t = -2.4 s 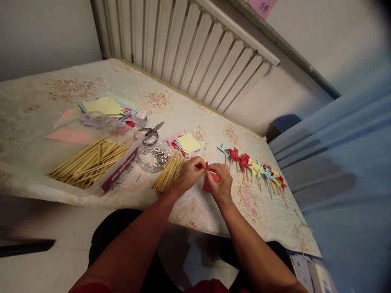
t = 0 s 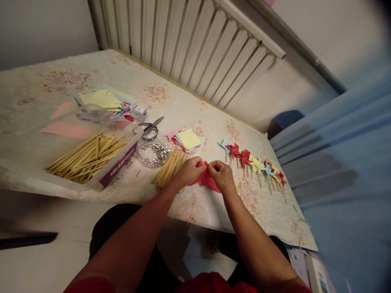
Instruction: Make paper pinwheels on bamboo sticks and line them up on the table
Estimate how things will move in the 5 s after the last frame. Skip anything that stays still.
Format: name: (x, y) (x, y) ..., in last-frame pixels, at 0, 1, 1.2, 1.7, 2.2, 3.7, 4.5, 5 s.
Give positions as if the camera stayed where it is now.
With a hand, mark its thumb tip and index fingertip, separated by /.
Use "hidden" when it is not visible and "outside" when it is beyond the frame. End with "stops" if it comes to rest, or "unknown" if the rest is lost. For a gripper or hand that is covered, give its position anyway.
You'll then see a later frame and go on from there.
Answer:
red paper square with diagonal cuts: (211, 182) (211, 182) (211, 182) (211, 182) (211, 182) (211, 182) (219, 177) (218, 176)
red paper square with diagonal cuts: (200, 175) (200, 175) (200, 175) (201, 174) (205, 169) (238, 210) (252, 207) (252, 207)
left hand: (205, 167)/(203, 169) (204, 167)/(203, 169) (205, 167)/(203, 169) (204, 165)/(204, 167) (206, 167)/(205, 163) (214, 181)/(211, 182) stops
right hand: (210, 166)/(208, 170) (210, 166)/(209, 170) (209, 167)/(209, 170) (211, 165)/(211, 169) (223, 156)/(222, 158) (236, 202)/(238, 202) (215, 178)/(220, 169) (212, 179)/(218, 168)

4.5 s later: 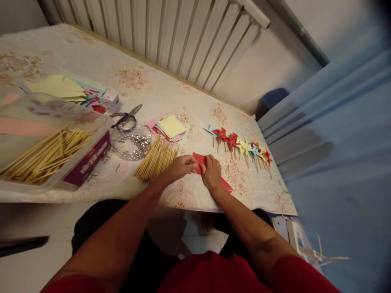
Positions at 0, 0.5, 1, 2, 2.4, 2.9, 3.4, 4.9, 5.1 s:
red paper square with diagonal cuts: (225, 186) (225, 186) (225, 186) (225, 186) (225, 186) (225, 186) (225, 186) (206, 150) (192, 130)
right hand: (202, 163)/(206, 155) (198, 165)/(203, 154) (201, 161)/(208, 153) (199, 161)/(205, 154) (199, 161)/(205, 153) (199, 159)/(206, 153) (222, 167)/(223, 166) (218, 149)/(220, 148) (205, 132)/(208, 131)

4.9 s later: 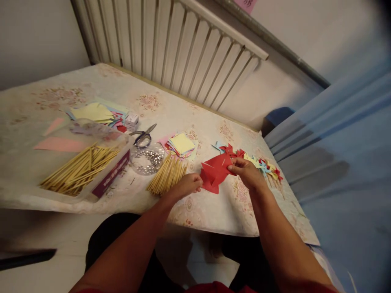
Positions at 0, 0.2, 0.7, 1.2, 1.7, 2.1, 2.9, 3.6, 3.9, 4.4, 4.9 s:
red paper square with diagonal cuts: (210, 185) (210, 185) (210, 185) (210, 185) (209, 179) (211, 180) (209, 178) (201, 171) stops
red paper square with diagonal cuts: (217, 168) (205, 150) (182, 146) stops
left hand: (202, 183)/(201, 186) (203, 184)/(202, 187) (201, 184)/(201, 187) (202, 182)/(202, 184) (199, 179)/(199, 179) (200, 179)/(199, 179) (207, 175)/(209, 176) (202, 170)/(202, 168) (202, 171)/(202, 167) (202, 173)/(202, 170) (204, 180)/(201, 177)
right hand: (227, 167)/(229, 166) (215, 150)/(218, 149) (192, 141)/(195, 142) (220, 173)/(223, 172) (214, 185)/(220, 177) (217, 183)/(217, 184) (216, 182)/(216, 182) (213, 188)/(210, 183) (207, 188)/(204, 181) (207, 182)/(205, 182) (208, 180)/(207, 183)

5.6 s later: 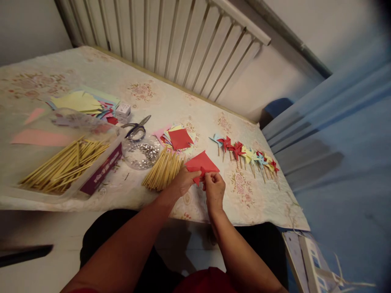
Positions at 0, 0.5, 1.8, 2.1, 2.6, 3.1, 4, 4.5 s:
red paper square with diagonal cuts: (202, 166) (202, 167) (209, 181) (209, 177) (205, 172) (203, 171) (200, 168) (202, 168)
right hand: (207, 174)/(205, 178) (206, 174)/(205, 178) (206, 179)/(206, 175) (208, 175)/(208, 172) (207, 170)/(209, 166) (205, 170)/(206, 167) (206, 182)/(203, 180) (206, 176)/(204, 179)

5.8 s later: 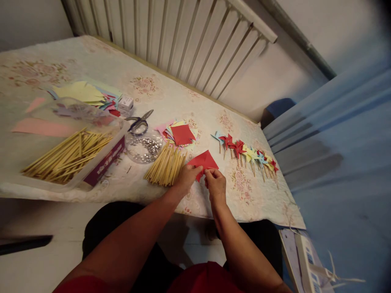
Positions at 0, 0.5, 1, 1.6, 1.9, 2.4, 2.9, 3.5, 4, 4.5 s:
red paper square with diagonal cuts: (203, 164) (203, 164) (203, 164) (204, 164) (204, 165) (207, 174) (208, 176) (210, 165) (204, 166) (204, 165)
right hand: (206, 170)/(205, 174) (206, 170)/(204, 174) (206, 170)/(204, 174) (206, 170)/(204, 175) (216, 168)/(217, 170) (208, 173)/(206, 171) (208, 176)/(206, 175) (211, 163)/(211, 162) (206, 165)/(204, 165) (220, 171)/(218, 170)

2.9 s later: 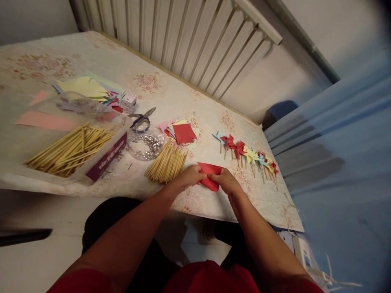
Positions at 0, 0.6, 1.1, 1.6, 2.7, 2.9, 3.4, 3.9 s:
red paper square with diagonal cuts: (209, 175) (211, 164) (205, 165) stops
left hand: (208, 177)/(206, 175) (208, 166)/(207, 166) (206, 165)/(204, 168) (204, 163)/(204, 164) (204, 164)/(203, 167) stops
right hand: (208, 175)/(206, 174) (212, 162)/(211, 162) (207, 164)/(205, 164) (221, 171)/(218, 170) (207, 169)/(206, 174) stops

